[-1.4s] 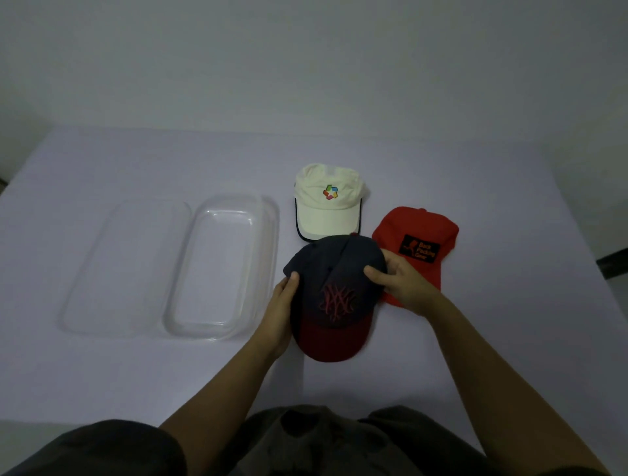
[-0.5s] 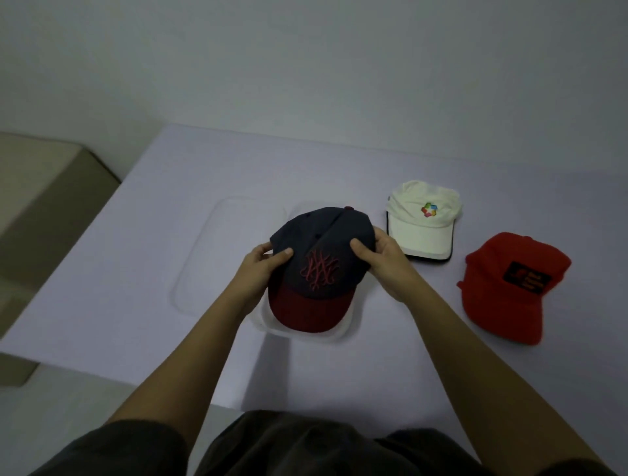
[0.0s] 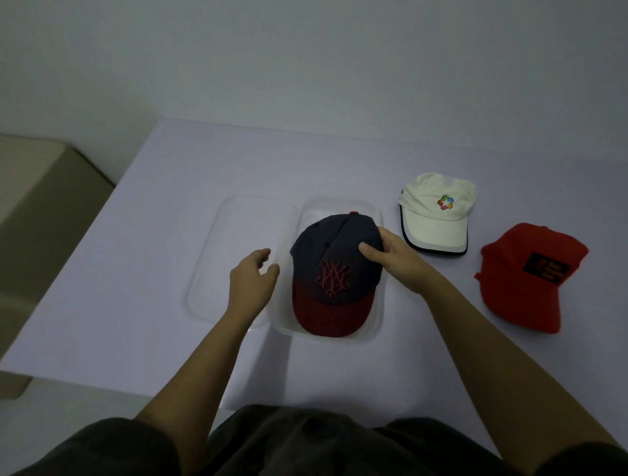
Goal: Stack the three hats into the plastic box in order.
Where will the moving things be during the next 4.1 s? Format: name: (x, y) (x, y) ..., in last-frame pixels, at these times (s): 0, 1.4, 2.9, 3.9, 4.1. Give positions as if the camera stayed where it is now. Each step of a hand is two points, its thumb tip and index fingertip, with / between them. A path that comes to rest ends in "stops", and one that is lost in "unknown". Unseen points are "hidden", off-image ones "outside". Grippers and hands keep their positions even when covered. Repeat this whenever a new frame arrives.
navy cap with dark red brim: (335, 274) (325, 279) (359, 246) (330, 278) (324, 278)
red cap with black patch: (529, 275) (529, 275) (532, 278) (352, 150) (338, 155)
left hand: (276, 267)/(267, 250) (280, 274)/(277, 254) (545, 260)/(540, 260) (344, 123)/(351, 102) (332, 134)/(339, 116)
right hand: (357, 245)/(352, 230) (348, 252)/(354, 229) (521, 302)/(569, 273) (335, 271)/(370, 228) (328, 279)/(359, 230)

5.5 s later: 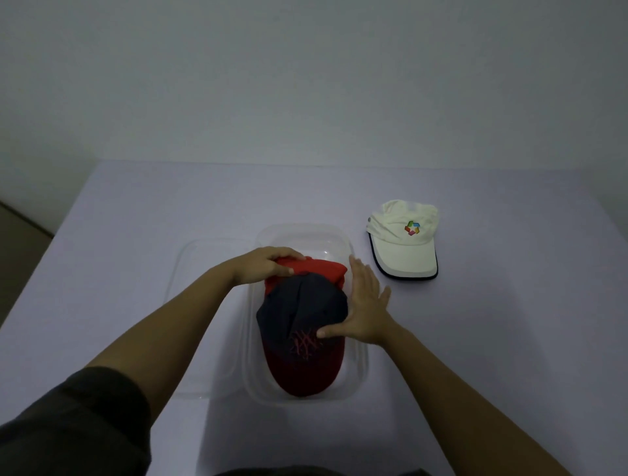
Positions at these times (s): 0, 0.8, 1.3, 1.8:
left hand: (293, 270)/(307, 259) (292, 268)/(303, 256) (291, 273)/(277, 248) (292, 244)/(284, 229)
right hand: (315, 334)/(349, 257) (319, 323)/(335, 272) (319, 312)/(337, 272) (330, 290)/(343, 240)

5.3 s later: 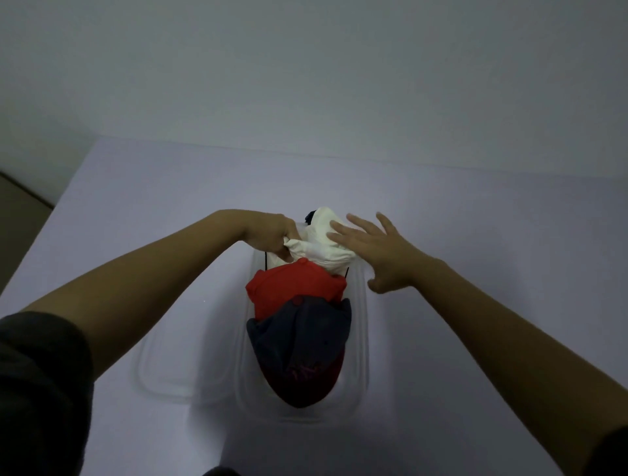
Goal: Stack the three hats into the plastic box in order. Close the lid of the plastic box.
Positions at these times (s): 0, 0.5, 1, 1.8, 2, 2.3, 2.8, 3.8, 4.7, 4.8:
red cap with black patch: (295, 281) (295, 281) (295, 281) (295, 281) (295, 281) (303, 268) stops
white cap with colorful logo: (320, 243) (308, 255) (306, 255) (306, 250) (306, 250) (306, 250) (307, 245) (308, 250) (305, 244) (305, 244)
left hand: (289, 259)/(277, 258) (286, 265)/(283, 266) (285, 256)/(280, 258) (281, 240)/(285, 235) (273, 257)/(271, 236) (287, 267)/(273, 248) (278, 247)/(280, 245) (290, 239)/(274, 260) (161, 332)/(138, 334) (157, 331)/(139, 335)
right hand: (369, 284)/(332, 230) (333, 266)/(336, 261) (338, 255)/(336, 251) (342, 245)/(337, 235) (347, 265)/(346, 240) (318, 283)/(335, 256) (342, 255)/(344, 248) (330, 248)/(331, 253) (176, 367)/(198, 324) (180, 371)/(204, 329)

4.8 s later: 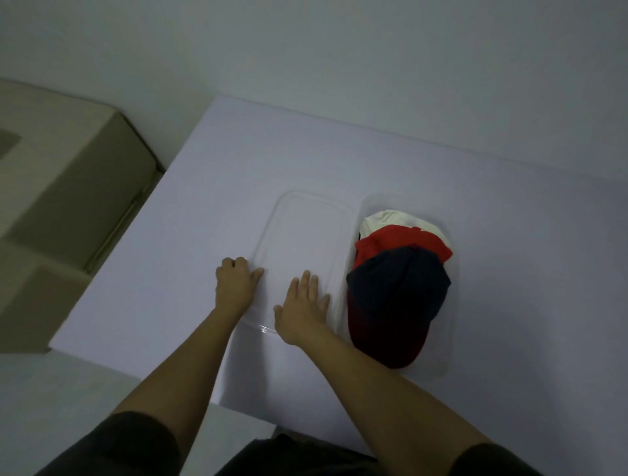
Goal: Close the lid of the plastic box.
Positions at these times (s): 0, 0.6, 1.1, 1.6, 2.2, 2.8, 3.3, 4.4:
navy cap with dark red brim: (394, 302) (394, 302) (394, 302) (394, 302) (394, 302) (394, 302) (394, 302) (462, 232)
red cap with black patch: (400, 238) (400, 238) (400, 238) (400, 238) (400, 238) (400, 238) (400, 238) (514, 176)
white cap with colorful logo: (398, 219) (398, 219) (398, 219) (398, 219) (398, 219) (398, 219) (398, 219) (517, 159)
clear plastic lid: (299, 260) (253, 233) (370, 271) (406, 291) (406, 290) (404, 285) (402, 285) (493, 218)
clear plastic box: (400, 287) (400, 287) (400, 287) (400, 287) (400, 287) (400, 287) (393, 288) (472, 227)
left hand: (259, 268)/(241, 269) (208, 236)/(194, 235) (331, 244)/(309, 213) (367, 260)/(355, 234) (362, 264)/(350, 237) (366, 259)/(355, 235) (369, 235)/(357, 230) (431, 242)/(384, 224)
right hand: (278, 304)/(299, 275) (251, 268)/(280, 233) (424, 282)/(451, 253) (444, 309)/(467, 289) (441, 307)/(464, 285) (441, 304)/(464, 281) (434, 296)/(458, 283) (512, 252)/(512, 266)

